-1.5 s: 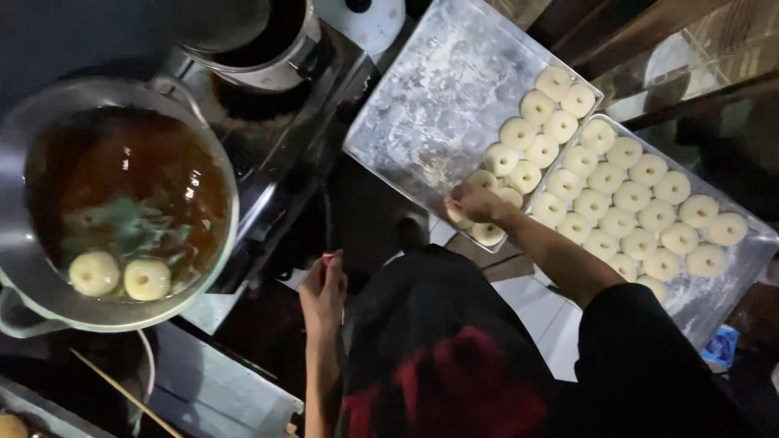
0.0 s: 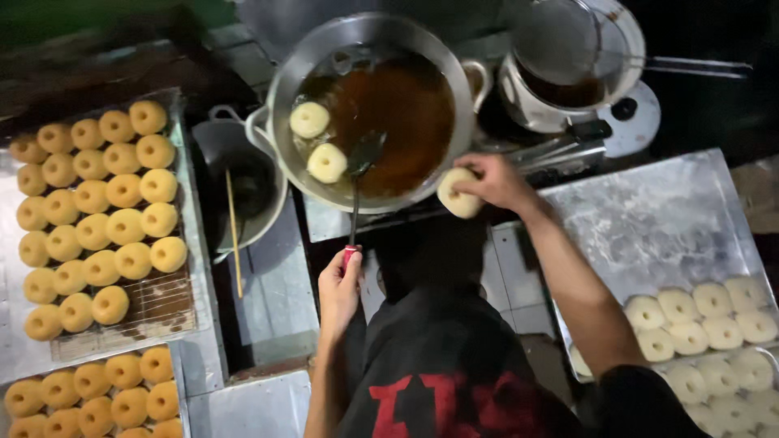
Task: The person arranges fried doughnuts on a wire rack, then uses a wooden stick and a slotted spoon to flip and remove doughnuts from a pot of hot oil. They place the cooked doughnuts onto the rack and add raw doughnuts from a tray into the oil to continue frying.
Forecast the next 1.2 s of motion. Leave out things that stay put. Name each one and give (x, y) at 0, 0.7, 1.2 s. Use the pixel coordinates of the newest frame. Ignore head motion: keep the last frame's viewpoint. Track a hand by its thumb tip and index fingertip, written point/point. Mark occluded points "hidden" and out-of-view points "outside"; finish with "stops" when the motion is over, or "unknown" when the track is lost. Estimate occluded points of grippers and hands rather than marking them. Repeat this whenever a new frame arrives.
black slotted spoon with red handle: (355, 204) (347, 194) (324, 185)
pale raw doughnut: (460, 192) (334, 168) (334, 168)
left hand: (358, 257)/(364, 256) (335, 228)/(329, 225) (316, 227)/(317, 229)
right hand: (452, 186)/(453, 165) (437, 158)/(444, 150) (542, 248)/(548, 241)

